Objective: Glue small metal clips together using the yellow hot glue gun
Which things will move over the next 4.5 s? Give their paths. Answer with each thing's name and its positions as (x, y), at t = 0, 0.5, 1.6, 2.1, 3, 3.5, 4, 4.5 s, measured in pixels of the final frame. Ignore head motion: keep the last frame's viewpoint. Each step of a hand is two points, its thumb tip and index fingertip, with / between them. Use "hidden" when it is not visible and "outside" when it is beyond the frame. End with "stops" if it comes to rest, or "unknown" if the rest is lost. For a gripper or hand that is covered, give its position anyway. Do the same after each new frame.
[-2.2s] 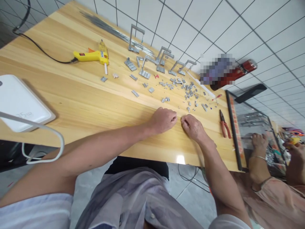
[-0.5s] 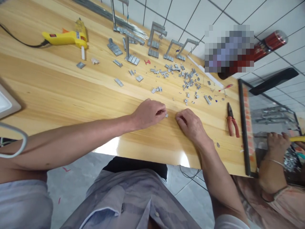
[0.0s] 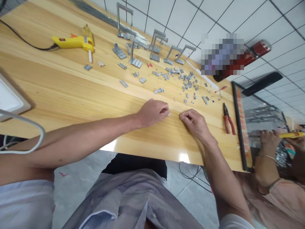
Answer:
left hand: (166, 111)/(164, 116) (166, 112)/(164, 116) (168, 112)/(164, 116) (168, 112)/(166, 115) (167, 113)/(169, 114) (167, 112)/(172, 110) (168, 113)/(173, 112) (168, 115)/(171, 111)
right hand: (182, 116)/(181, 119) (188, 116)/(188, 119) (201, 109)/(202, 108) (202, 104)/(200, 103) (201, 105)/(198, 104) (203, 105)/(198, 104) (202, 106)/(209, 117) (200, 106)/(205, 116)

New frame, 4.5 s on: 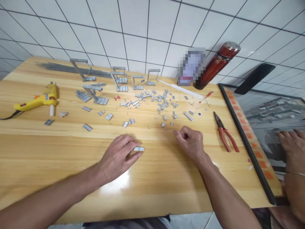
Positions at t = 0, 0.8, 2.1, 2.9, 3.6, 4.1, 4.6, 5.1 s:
strip of joined metal clips: (139, 149) (139, 148) (139, 148) (139, 147) (139, 146) (139, 141) stops
left hand: (140, 150)/(143, 145) (129, 141)/(134, 138) (125, 138)/(131, 147) (135, 144)/(133, 150) (133, 141)/(133, 144) (136, 142)/(137, 141) (138, 145)/(139, 142) (136, 142)/(138, 141)
right hand: (177, 130)/(186, 141) (192, 119)/(188, 117) (194, 117)/(193, 115) (143, 147)/(143, 148) (146, 146)/(145, 144) (185, 127)/(185, 124) (201, 114)/(201, 112) (196, 110)/(194, 112)

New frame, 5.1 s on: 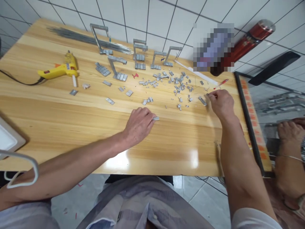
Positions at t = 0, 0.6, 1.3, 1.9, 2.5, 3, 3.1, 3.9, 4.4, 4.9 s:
yellow hot glue gun: (59, 71) (59, 71) (59, 71) (59, 71) (63, 65) (115, 83) (132, 95) (139, 113) (139, 107) (139, 111)
strip of joined metal clips: (156, 118) (158, 123) (158, 127) stops
small metal clip: (207, 96) (167, 125) (164, 127) (174, 117) (180, 118) (182, 113) (178, 113) (169, 120) (174, 114) (169, 116)
left hand: (153, 120)/(154, 119) (154, 123)/(156, 122) (156, 128)/(157, 126) (105, 81)/(114, 79) (58, 69)/(57, 62) (119, 91)/(115, 93) (135, 103)/(132, 105) (147, 121)/(142, 118) (147, 119)/(142, 118) (147, 122)/(140, 123)
right hand: (209, 96)/(206, 98) (170, 127)/(167, 125) (167, 127)/(166, 126) (176, 117)/(172, 116) (180, 117)/(176, 116) (180, 114)/(177, 114) (177, 114)/(175, 113) (170, 121)/(167, 121) (174, 114)/(170, 115) (170, 117)/(167, 116)

